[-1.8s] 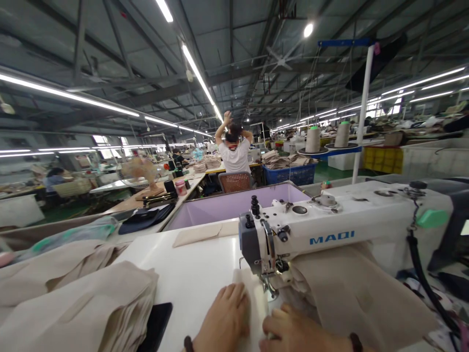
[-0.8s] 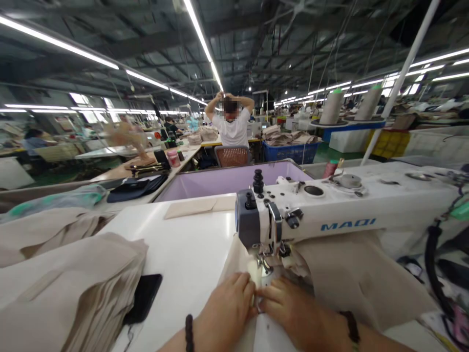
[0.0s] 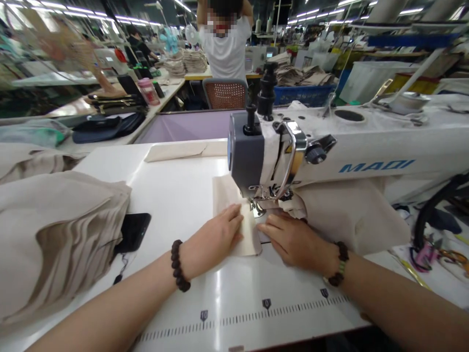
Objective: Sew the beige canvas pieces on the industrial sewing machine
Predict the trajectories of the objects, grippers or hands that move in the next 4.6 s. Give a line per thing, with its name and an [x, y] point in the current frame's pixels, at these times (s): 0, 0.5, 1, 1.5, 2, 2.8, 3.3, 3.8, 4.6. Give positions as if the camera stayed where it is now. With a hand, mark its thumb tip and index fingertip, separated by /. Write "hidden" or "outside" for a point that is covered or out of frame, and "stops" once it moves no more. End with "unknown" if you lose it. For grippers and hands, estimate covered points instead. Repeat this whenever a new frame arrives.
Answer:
folded beige canvas piece: [234, 207] [235, 202] [235, 199] [234, 195] [232, 196] [229, 186] [228, 185] [222, 183] [208, 228]
left hand: [240, 231]/[245, 218] [246, 224]/[249, 216] [246, 223]/[249, 215] [246, 221]/[249, 210] [250, 231]/[253, 230] [248, 218]/[252, 213] [248, 216]/[252, 212] [248, 221]/[251, 214] [256, 246]/[258, 245]
right hand: [271, 236]/[258, 232] [271, 236]/[258, 234] [271, 236]/[258, 231] [272, 235]/[258, 230] [271, 236]/[257, 232] [268, 229]/[256, 223] [268, 230]/[255, 221] [269, 231]/[256, 223] [272, 247]/[262, 245]

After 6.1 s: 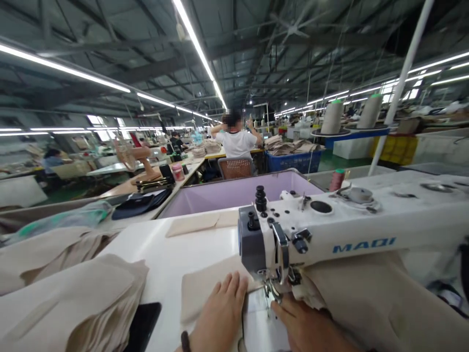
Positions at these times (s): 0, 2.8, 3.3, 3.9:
folded beige canvas piece: [213, 282] [241, 281] [241, 285] [247, 284]
left hand: [234, 304]/[248, 282] [267, 337]/[266, 321] [262, 335]/[270, 323] [269, 330]/[270, 320]

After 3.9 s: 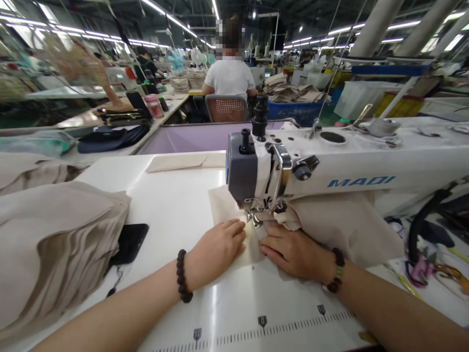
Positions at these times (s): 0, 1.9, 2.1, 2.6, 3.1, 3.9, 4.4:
folded beige canvas piece: [229, 213] [227, 214] [230, 213] [229, 208] [227, 197] [204, 215] [202, 243]
left hand: [245, 243]/[247, 238] [247, 246]/[246, 244] [246, 251]/[250, 250] [246, 240]/[250, 237] [246, 233]/[249, 225] [251, 249]/[243, 242] [253, 265]/[251, 273]
right hand: [262, 247]/[265, 253] [253, 255]/[257, 254] [257, 256]/[255, 251] [258, 248]/[253, 240] [256, 243]/[251, 233] [257, 244]/[252, 239] [257, 262]/[264, 264]

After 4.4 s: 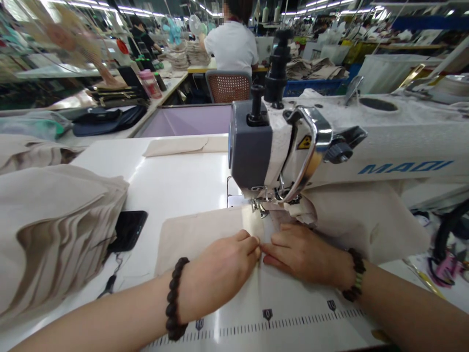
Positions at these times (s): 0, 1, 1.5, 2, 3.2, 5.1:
folded beige canvas piece: [202, 235] [205, 200] [196, 199] [204, 163] stops
beige canvas piece with stitched patch: [33, 200] [33, 200] [33, 200] [33, 200] [33, 200] [240, 268]
left hand: [258, 257]/[256, 264] [246, 217]/[256, 214] [238, 221]/[246, 211] [224, 209]/[236, 196] [231, 209]/[240, 198] [169, 346]/[184, 336]
right hand: [264, 256]/[269, 257] [261, 238]/[257, 228] [257, 232]/[253, 226] unknown

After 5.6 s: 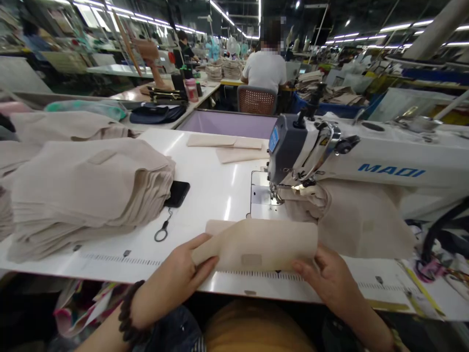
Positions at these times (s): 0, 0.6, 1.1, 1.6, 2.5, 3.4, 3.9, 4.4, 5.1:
beige canvas piece with stitched patch: [260, 244] [261, 255] [257, 256] [257, 258] [252, 258] [247, 263] [244, 263] [246, 256] [249, 250]
left hand: [214, 254]/[221, 250] [213, 254]/[224, 237] [209, 251]/[218, 242] [206, 252]/[215, 243] [211, 246]/[214, 236] [211, 250]/[213, 236] [211, 253]/[213, 240] unknown
right hand: [292, 256]/[286, 246] [293, 253]/[287, 240] [285, 253]/[280, 241] [281, 252]/[277, 241] [283, 247]/[277, 239] [285, 244]/[277, 237] [286, 244]/[278, 237] [296, 241]/[290, 238] [258, 266]/[258, 237]

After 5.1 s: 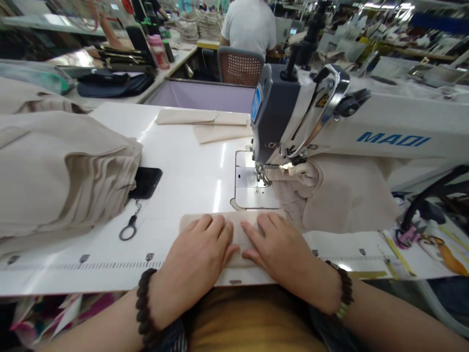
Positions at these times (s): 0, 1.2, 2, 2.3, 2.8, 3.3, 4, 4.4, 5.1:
beige canvas piece with stitched patch: [236, 235] [232, 229] [246, 178] [247, 178] [247, 177] [246, 175] [242, 169] [241, 165] [239, 156]
left hand: [233, 245]/[229, 235] [230, 258]/[225, 233] [254, 189]/[252, 177] [254, 185]/[249, 179] [253, 182]/[247, 179] [254, 183]/[248, 177] [256, 198]/[255, 201] [257, 190]/[255, 197] [255, 186]/[255, 184]
right hand: [243, 254]/[243, 224] [248, 247]/[243, 218] [274, 203]/[261, 197] [274, 203]/[259, 194] [274, 202]/[258, 192] [276, 202]/[259, 191] [273, 204]/[261, 199] [275, 202]/[259, 190] [275, 202]/[259, 189]

